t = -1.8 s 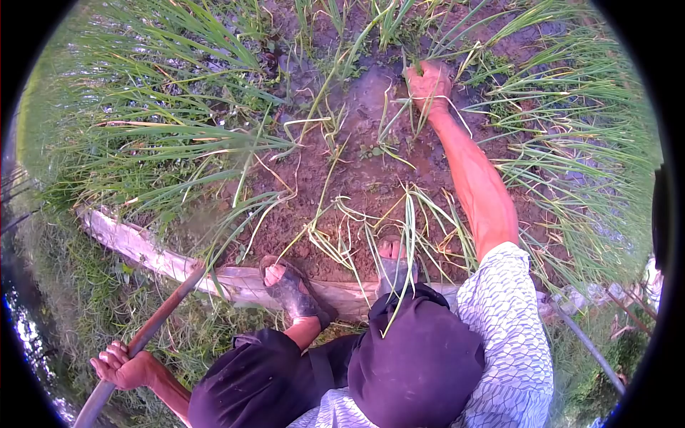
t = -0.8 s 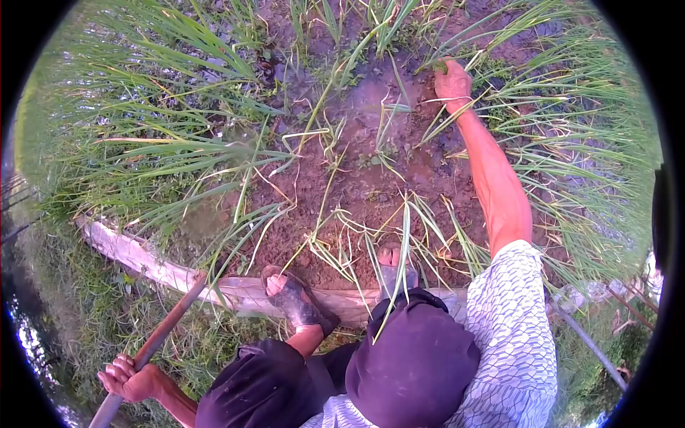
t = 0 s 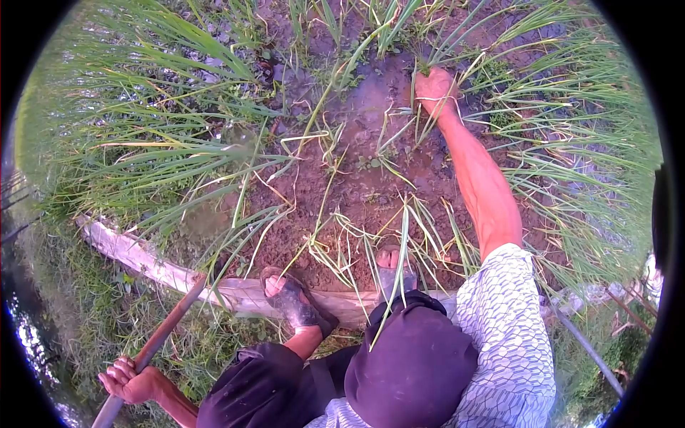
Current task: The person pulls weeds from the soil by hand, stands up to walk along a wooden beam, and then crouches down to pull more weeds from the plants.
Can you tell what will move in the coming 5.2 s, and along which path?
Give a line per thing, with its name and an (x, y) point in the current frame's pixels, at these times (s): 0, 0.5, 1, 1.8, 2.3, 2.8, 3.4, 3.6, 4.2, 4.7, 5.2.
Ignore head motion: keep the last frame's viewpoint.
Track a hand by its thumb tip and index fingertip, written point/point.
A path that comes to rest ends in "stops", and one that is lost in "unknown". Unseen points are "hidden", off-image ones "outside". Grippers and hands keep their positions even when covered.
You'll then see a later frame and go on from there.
handful of green weeds: (423, 68) (420, 61) (418, 46) (389, 47) (425, 29) (437, 36) (404, 36) (402, 26) hidden hidden hidden
right hand: (418, 75)/(424, 73) (413, 63)/(409, 58) (412, 50)/(413, 38) (390, 47)/(386, 39) (428, 34)/(427, 20) (423, 39)/(424, 39) (413, 35)/(419, 29) (406, 33)/(407, 25) (388, 28)/(388, 26) stops

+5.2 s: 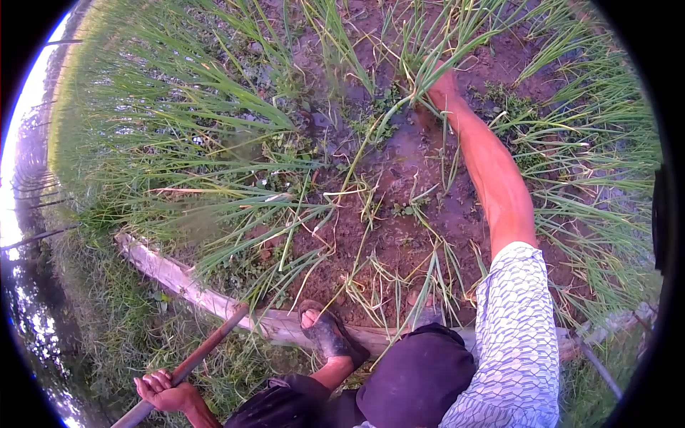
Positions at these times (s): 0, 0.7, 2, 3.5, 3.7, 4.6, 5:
right hand: (418, 74)/(420, 71) (435, 93)/(443, 94) (526, 223)/(526, 225) (422, 221)/(413, 211) (406, 218)/(399, 206) (423, 244)/(420, 241) (408, 246)/(402, 241)

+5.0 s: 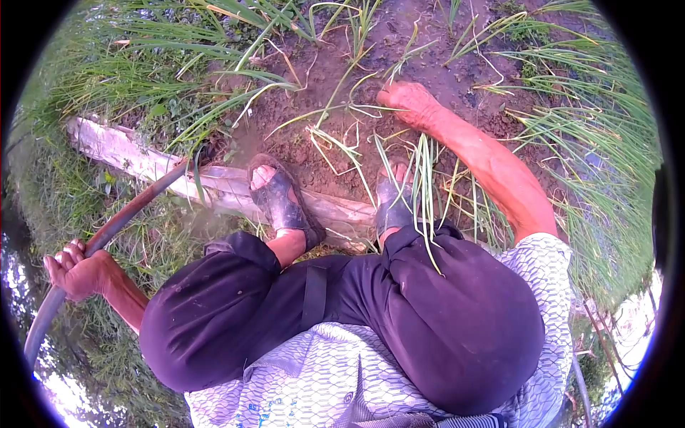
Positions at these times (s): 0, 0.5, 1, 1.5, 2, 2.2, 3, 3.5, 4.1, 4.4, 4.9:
right hand: (394, 103)/(387, 97) (396, 113)/(395, 105) (389, 81)/(383, 76) (378, 71)/(376, 67) (427, 78)/(425, 73) (427, 59)/(423, 52) (472, 100)/(467, 97) (475, 100)/(475, 96) (476, 84)/(478, 83) (486, 105)/(484, 106) (511, 90)/(510, 86)

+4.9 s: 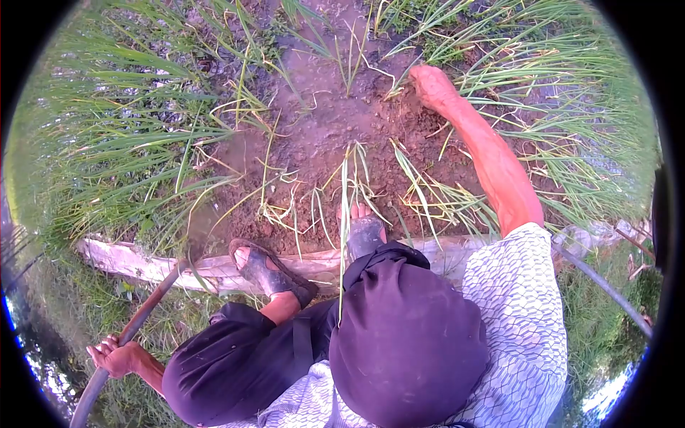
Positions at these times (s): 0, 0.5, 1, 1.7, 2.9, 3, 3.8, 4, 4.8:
handful of green weeds: hidden hidden hidden (463, 73) (456, 56) (438, 54) (436, 51) (438, 49) (428, 57)
right hand: (418, 81)/(416, 77) (455, 94)/(451, 82) (450, 65)/(448, 63) (460, 63)/(461, 63) (451, 56)/(450, 48) (441, 57)/(441, 48) (444, 44)/(447, 39) (439, 41)/(443, 37) (428, 55)/(425, 52)

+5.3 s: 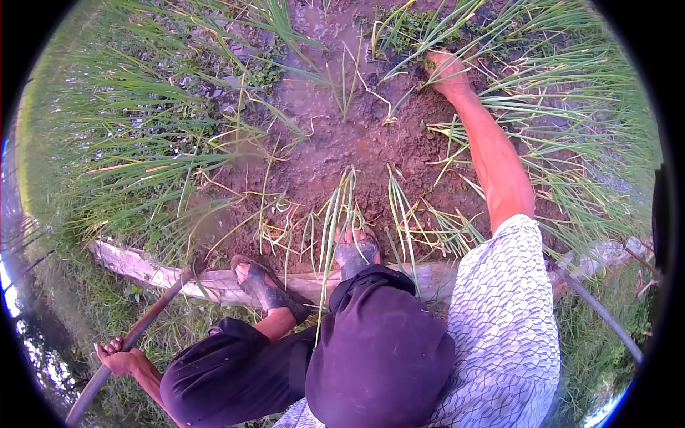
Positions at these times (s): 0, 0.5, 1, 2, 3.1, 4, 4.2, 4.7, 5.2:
handful of green weeds: (430, 66) (415, 68) (403, 67) (376, 70) (366, 32) (380, 12) (365, 13) (395, 24) (379, 44)
right hand: (431, 66)/(431, 60) (413, 64)/(413, 63) (404, 67)/(404, 63) (372, 74)/(378, 69) (363, 26)/(365, 34) (375, 16)/(381, 15) (364, 15)/(364, 8) (395, 28)/(392, 21) (372, 43)/(373, 41)

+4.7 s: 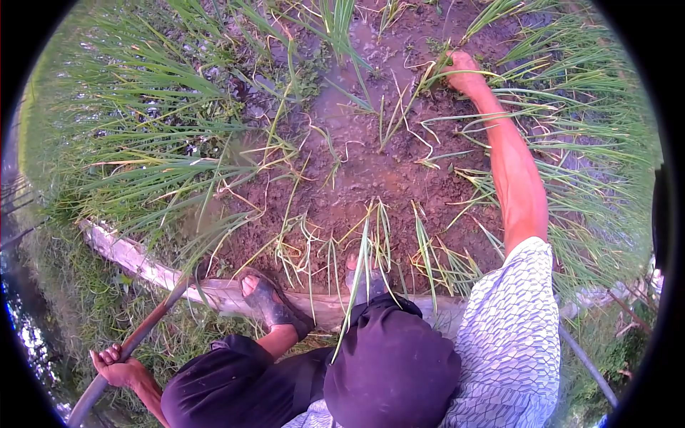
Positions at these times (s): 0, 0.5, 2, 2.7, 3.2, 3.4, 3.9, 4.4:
handful of green weeds: (445, 62) (426, 79) (451, 66) (464, 59) (459, 60) (449, 57) (447, 53) (446, 44)
right hand: (445, 66)/(443, 58) (419, 77)/(420, 74) (455, 71)/(455, 66) (473, 63)/(468, 54) (455, 69)/(459, 51) (447, 60)/(454, 53) (447, 57)/(450, 43) (434, 46)/(440, 44)

